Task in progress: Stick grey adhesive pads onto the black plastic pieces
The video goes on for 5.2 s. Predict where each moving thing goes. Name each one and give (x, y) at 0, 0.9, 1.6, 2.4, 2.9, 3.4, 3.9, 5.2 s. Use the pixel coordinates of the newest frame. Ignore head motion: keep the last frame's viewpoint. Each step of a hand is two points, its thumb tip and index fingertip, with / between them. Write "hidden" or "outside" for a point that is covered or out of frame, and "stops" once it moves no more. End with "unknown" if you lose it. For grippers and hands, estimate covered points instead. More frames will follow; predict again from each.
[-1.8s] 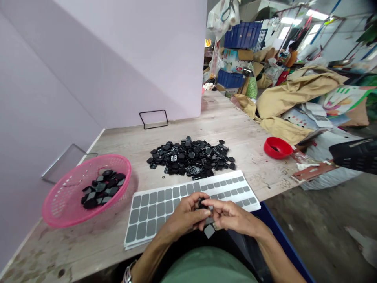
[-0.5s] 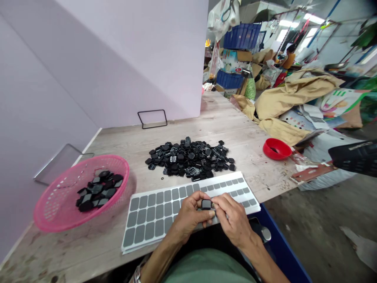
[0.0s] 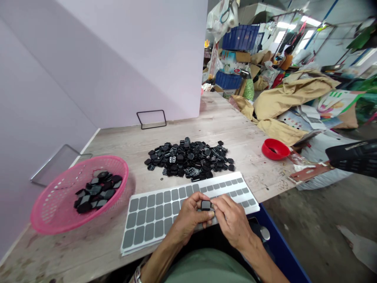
black plastic piece: hidden hidden hidden hidden (170, 168) (202, 200) (203, 204) (205, 203)
grey adhesive pad: (196, 188) (196, 188) (202, 191) (211, 195) (213, 192) (204, 218) (207, 199) hidden
left hand: (217, 213)/(209, 202) (188, 195)/(192, 196) (195, 210)/(203, 211) (172, 174)/(173, 170) (174, 169)/(175, 165) (207, 204)/(205, 194) (210, 212)/(207, 198) (206, 200)/(208, 200)
right hand: (218, 207)/(210, 206) (220, 190)/(216, 193) (202, 184)/(201, 188) (221, 195)/(219, 199) (222, 194)/(218, 193) (212, 216)/(201, 201) (218, 202)/(210, 198) (213, 204)/(205, 206)

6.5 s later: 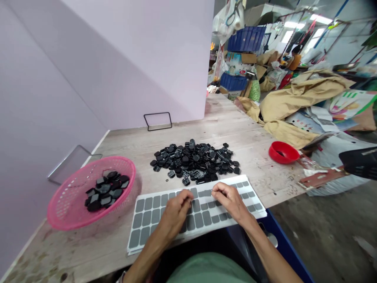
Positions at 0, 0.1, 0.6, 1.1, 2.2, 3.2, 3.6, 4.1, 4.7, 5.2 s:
black plastic piece: hidden hidden (193, 184) (206, 205) (208, 205) hidden hidden hidden hidden hidden
grey adhesive pad: (208, 193) (210, 192) (211, 206) (209, 227) (208, 203) hidden hidden hidden hidden hidden
black plastic piece: hidden hidden hidden hidden hidden hidden hidden hidden (183, 186) (203, 208)
grey adhesive pad: (207, 218) (207, 218) (207, 218) (207, 218) (207, 218) (207, 218) (207, 218) (210, 209) (213, 211) (207, 230)
left hand: (190, 198)/(194, 201) (183, 187)/(187, 186) (199, 189)/(196, 186) (211, 213)/(209, 200) (213, 213)/(210, 198) (126, 190)/(122, 174) (206, 251)/(211, 224) (198, 227)/(203, 213) (188, 191)/(185, 185) (212, 217)/(207, 203)
right hand: (214, 191)/(215, 197) (219, 192)/(219, 199) (220, 205)/(210, 191) (216, 224)/(204, 206) (221, 205)/(211, 202) (221, 211)/(218, 215) (217, 212)/(214, 215) (217, 206)/(220, 213) (222, 210)/(213, 201) (217, 224)/(206, 211)

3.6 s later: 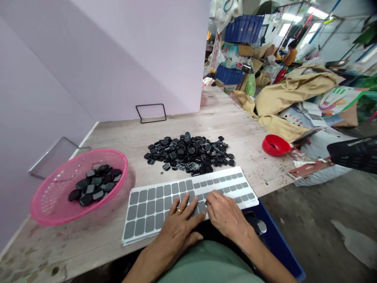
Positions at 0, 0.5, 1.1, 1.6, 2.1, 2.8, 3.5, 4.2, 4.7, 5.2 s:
black plastic piece: hidden hidden (178, 178) (199, 199) (201, 202) (206, 200) hidden hidden hidden hidden
grey adhesive pad: (202, 207) (206, 200) (208, 201) (202, 219) (201, 199) hidden hidden hidden hidden hidden
grey adhesive pad: (189, 185) (189, 185) (189, 185) (189, 185) (189, 185) (189, 185) (189, 185) (196, 181) (213, 190) (207, 195)
left hand: (201, 239)/(206, 214) (193, 217)/(198, 204) (183, 183)/(180, 178) (207, 207)/(202, 195) (212, 209)/(205, 196) (209, 199)/(206, 199) (187, 200)/(194, 202) (165, 191)/(172, 192) (184, 165)/(184, 160) (190, 170)/(190, 171)
right hand: (212, 203)/(209, 206) (212, 197)/(215, 204) (217, 200)/(209, 193) (212, 213)/(201, 202) (213, 201)/(205, 200) (211, 202)/(203, 202) (198, 181)/(196, 182) (202, 178)/(202, 184) (222, 190)/(220, 196) (214, 194)/(207, 185)

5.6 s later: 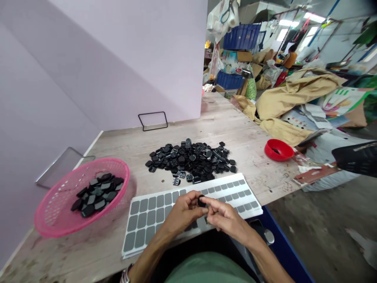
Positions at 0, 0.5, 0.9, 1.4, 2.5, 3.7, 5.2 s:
black plastic piece: (201, 201) (204, 205) (204, 207) (204, 207) hidden (190, 204) (193, 210)
grey adhesive pad: (201, 222) (208, 200) (204, 205) hidden hidden hidden (193, 210)
grey adhesive pad: hidden hidden hidden hidden hidden (201, 223) (202, 206)
left hand: (208, 210)/(207, 201) (210, 213)/(205, 199) (210, 214)/(208, 201) (207, 205)/(207, 206) (189, 225)/(192, 233) (204, 212)/(201, 206) (209, 214)/(204, 203)
right hand: (209, 218)/(199, 199) (220, 204)/(212, 197) (217, 207)/(207, 205) (212, 210)/(204, 210) (199, 201)/(197, 203) (208, 220)/(198, 203) (214, 209)/(205, 208)

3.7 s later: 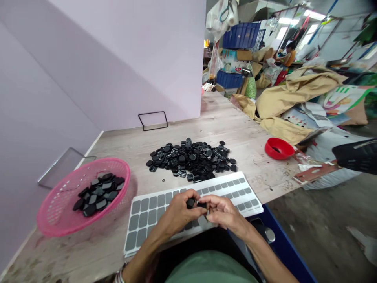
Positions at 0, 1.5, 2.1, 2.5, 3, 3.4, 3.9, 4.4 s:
grey adhesive pad: (202, 221) (203, 204) hidden hidden hidden hidden hidden hidden
grey adhesive pad: hidden hidden (185, 207) (185, 207) (185, 207) (190, 203) (210, 196) (211, 199)
left hand: (205, 211)/(202, 204) (210, 212)/(205, 201) (163, 191)/(166, 190) (118, 188)/(107, 174) (185, 236)/(187, 210) (191, 229)/(196, 205) (181, 181)/(184, 175) (184, 178)/(188, 177)
right hand: (209, 218)/(199, 201) (215, 207)/(206, 206) (217, 202)/(209, 200) (210, 202)/(206, 203) (195, 202)/(193, 204) (198, 198)/(198, 201) (220, 194)/(218, 200) (221, 197)/(217, 203)

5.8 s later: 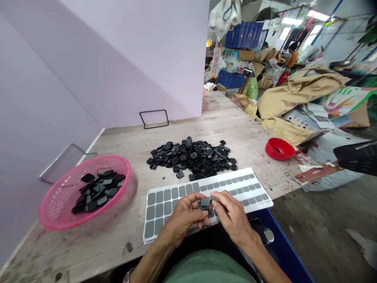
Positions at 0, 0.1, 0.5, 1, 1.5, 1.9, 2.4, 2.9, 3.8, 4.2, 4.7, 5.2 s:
black plastic piece: (204, 205) (204, 206) (206, 207) (215, 204) (215, 205) (210, 211) (196, 218) hidden hidden hidden hidden hidden
grey adhesive pad: (206, 201) (205, 202) (206, 206) (215, 201) (215, 204) hidden hidden hidden hidden hidden hidden hidden
grey adhesive pad: (209, 211) (209, 211) (209, 211) (209, 211) (209, 211) (209, 211) (209, 211) (209, 209) (209, 205) (208, 202) (220, 207) (208, 221)
black plastic piece: hidden hidden hidden hidden hidden hidden (181, 175) (181, 175) (181, 175) (181, 175) (181, 176) (205, 209)
left hand: (212, 212)/(206, 200) (213, 213)/(207, 200) (215, 215)/(209, 203) (224, 210)/(218, 198) (224, 214)/(218, 201) (212, 207)/(210, 207) (196, 217)/(201, 217) (202, 233)/(210, 236) (173, 200)/(179, 195) (142, 176)/(141, 171) (181, 176)/(181, 180) (208, 205)/(206, 205)
right hand: (217, 202)/(210, 197) (217, 204)/(209, 201) (217, 206)/(209, 205) (226, 200)/(218, 201) (226, 204)/(220, 207) (217, 208)/(210, 212) (223, 202)/(221, 206) (218, 205)/(217, 209) (217, 201)/(219, 208) (216, 200)/(217, 209) (227, 205)/(222, 209) (213, 217)/(204, 205)

